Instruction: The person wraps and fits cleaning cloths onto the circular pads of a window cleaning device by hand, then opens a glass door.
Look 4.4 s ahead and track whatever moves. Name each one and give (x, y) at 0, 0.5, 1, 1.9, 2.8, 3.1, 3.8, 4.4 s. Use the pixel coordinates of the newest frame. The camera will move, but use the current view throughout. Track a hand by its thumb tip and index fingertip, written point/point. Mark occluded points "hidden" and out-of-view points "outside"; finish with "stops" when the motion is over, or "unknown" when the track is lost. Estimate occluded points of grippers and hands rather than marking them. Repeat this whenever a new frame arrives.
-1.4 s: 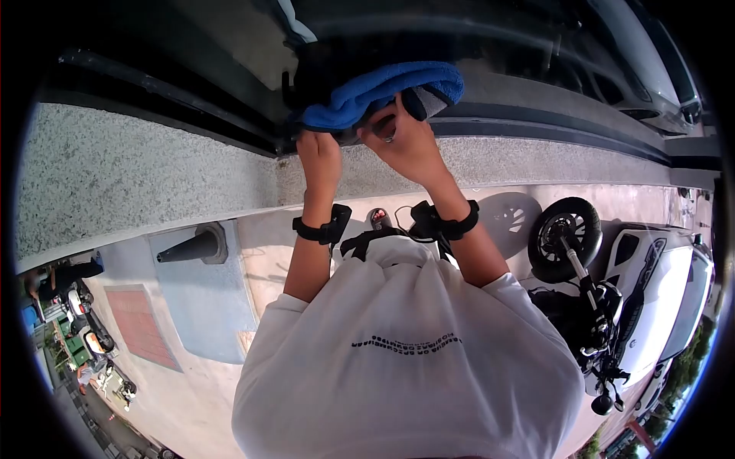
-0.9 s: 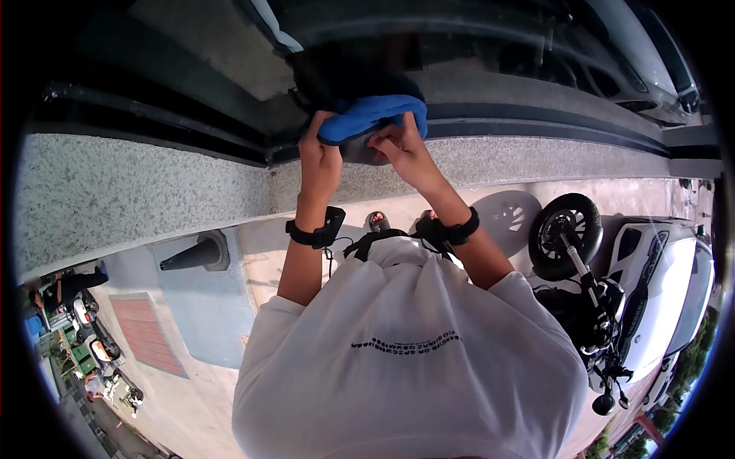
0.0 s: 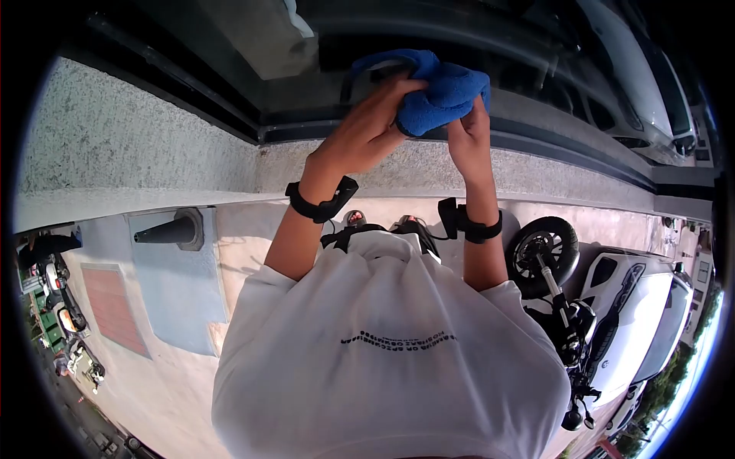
blue and gray microfiber cloth: (436, 94) (401, 106) (394, 117) (358, 131) (248, 188) (195, 199) (211, 201) (173, 209)
left hand: (412, 123)/(419, 90) (379, 111)/(380, 97) (355, 129)/(353, 111) (333, 157)/(318, 134) (234, 203)/(212, 199) (194, 221)/(172, 212) (201, 220)/(195, 202) (186, 217)/(153, 210)
right hand: (440, 105)/(443, 84) (405, 113)/(415, 108) (392, 121)/(402, 122) (362, 147)/(370, 125) (283, 201)/(269, 172) (222, 221)/(211, 200) (233, 222)/(215, 189) (194, 225)/(178, 202)

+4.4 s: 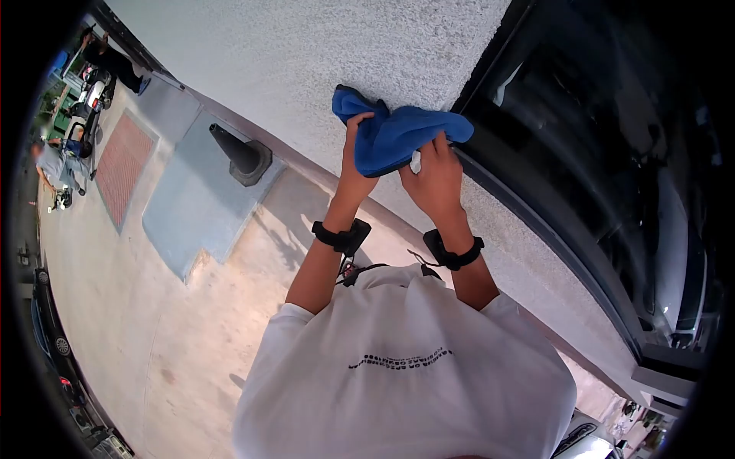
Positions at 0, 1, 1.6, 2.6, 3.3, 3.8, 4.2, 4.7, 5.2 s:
blue and gray microfiber cloth: (396, 132) (283, 87) (219, 61) (162, 62) (121, 89) (114, 84) (117, 56) (124, 35) (131, 32)
left hand: (393, 146)/(373, 114) (279, 98)/(272, 76) (213, 67)/(208, 54) (155, 74)/(158, 68) (115, 89)/(112, 82) (108, 100)/(110, 99) (108, 72)/(114, 70) (119, 48)/(121, 43) (127, 40)/(128, 40)
right hand: (403, 158)/(414, 133) (280, 111)/(282, 87) (220, 82)/(222, 63) (164, 73)/(167, 52) (127, 95)/(133, 87) (114, 79)/(115, 75) (119, 54)/(122, 51) (124, 37)/(126, 32) (133, 34)/(135, 27)

